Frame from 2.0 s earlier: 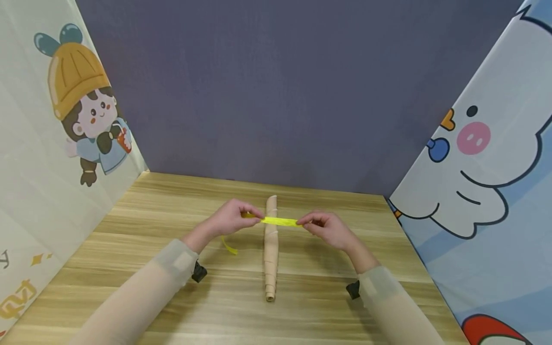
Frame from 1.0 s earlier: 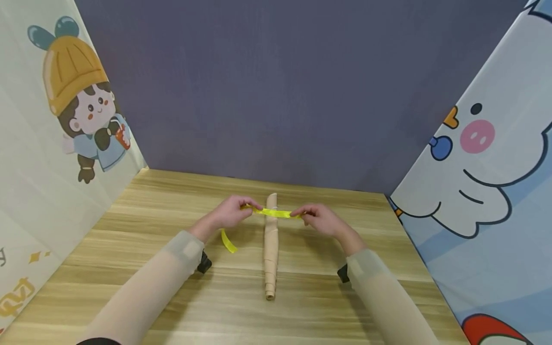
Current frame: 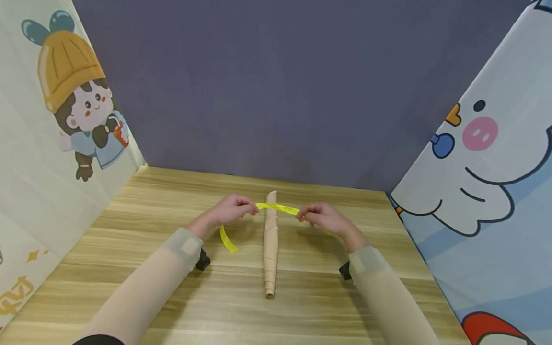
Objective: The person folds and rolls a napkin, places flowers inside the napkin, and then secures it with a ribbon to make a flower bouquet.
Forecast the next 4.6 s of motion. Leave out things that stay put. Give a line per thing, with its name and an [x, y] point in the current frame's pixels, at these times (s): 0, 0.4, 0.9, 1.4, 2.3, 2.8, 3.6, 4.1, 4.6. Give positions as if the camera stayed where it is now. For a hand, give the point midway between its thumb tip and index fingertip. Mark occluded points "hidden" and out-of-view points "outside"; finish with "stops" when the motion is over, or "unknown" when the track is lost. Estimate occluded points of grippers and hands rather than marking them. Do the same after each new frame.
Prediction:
yellow ribbon: [279, 207] [276, 192] [274, 188] [274, 188] [273, 189] [273, 190] [273, 192] [273, 194] [273, 199]
left hand: [257, 210] [261, 201] [263, 196] [265, 197] [261, 195] [258, 190] [256, 192] [252, 192] [251, 195]
right hand: [303, 217] [292, 203] [287, 196] [284, 199] [286, 194] [290, 192] [294, 192] [296, 195] [297, 202]

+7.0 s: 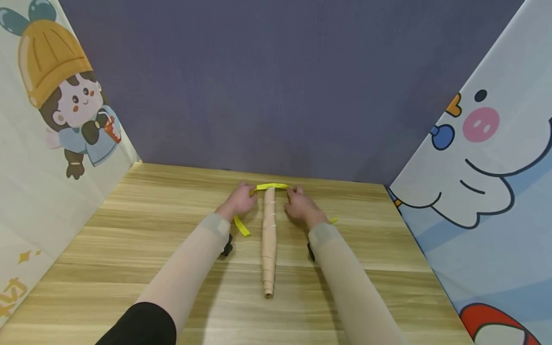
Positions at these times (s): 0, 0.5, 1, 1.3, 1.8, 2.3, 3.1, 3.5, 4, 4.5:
left hand: [257, 191] [260, 191] [260, 189] [260, 191] [264, 201] [263, 202] [268, 208] [267, 215] [263, 220] [265, 214]
right hand: [289, 195] [287, 194] [282, 193] [284, 191] [276, 203] [277, 202] [272, 211] [273, 216] [275, 216] [278, 205]

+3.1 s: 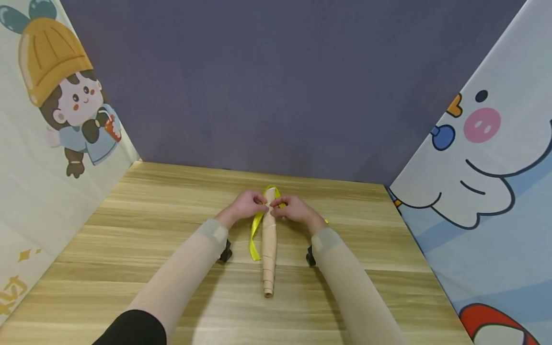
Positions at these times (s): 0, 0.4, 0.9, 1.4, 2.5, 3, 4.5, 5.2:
left hand: [268, 207] [267, 215] [263, 220] [266, 213] [254, 186] [255, 183] [247, 186] [246, 184]
right hand: [272, 210] [273, 216] [275, 216] [278, 204] [289, 186] [285, 185] [295, 192] [298, 188]

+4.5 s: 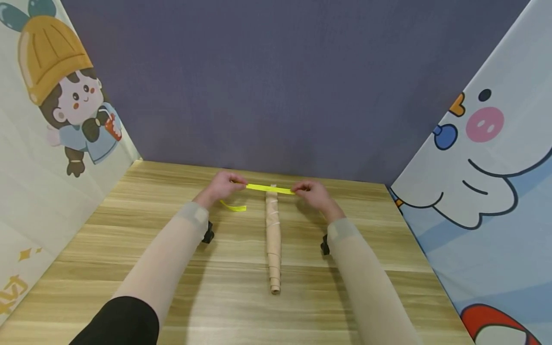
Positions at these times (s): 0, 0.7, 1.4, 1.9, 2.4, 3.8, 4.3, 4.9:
yellow ribbon: [272, 189] [272, 186] [270, 182] [272, 183] [273, 184] [279, 197] [279, 200] [280, 201]
left hand: [248, 185] [247, 183] [253, 181] [255, 187] [256, 183] [271, 208] [270, 212] [269, 214]
right hand: [296, 191] [299, 188] [287, 190] [287, 193] [291, 188] [278, 206] [280, 211] [281, 211]

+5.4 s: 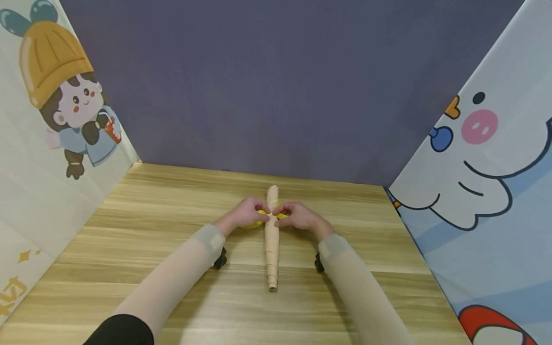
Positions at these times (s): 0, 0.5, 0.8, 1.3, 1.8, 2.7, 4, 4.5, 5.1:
yellow ribbon: [280, 216] [280, 217] [280, 210] [280, 209] [280, 210] [279, 214] [280, 221] [280, 226] [280, 227]
left hand: [272, 217] [270, 226] [270, 228] [271, 232] [270, 234] [270, 241] [271, 248] [269, 254] [268, 255]
right hand: [276, 221] [276, 223] [276, 226] [275, 231] [275, 233] [276, 241] [276, 249] [276, 255] [275, 259]

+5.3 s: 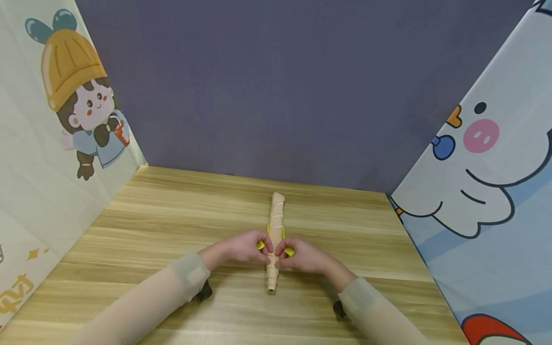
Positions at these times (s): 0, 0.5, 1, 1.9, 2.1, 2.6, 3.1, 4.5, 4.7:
left hand: [271, 260] [270, 265] [270, 267] [253, 227] [252, 228] [253, 226] [254, 224] [265, 230] [265, 229]
right hand: [278, 263] [278, 267] [278, 271] [302, 243] [307, 238] [310, 237] [308, 238] [301, 234] [301, 233]

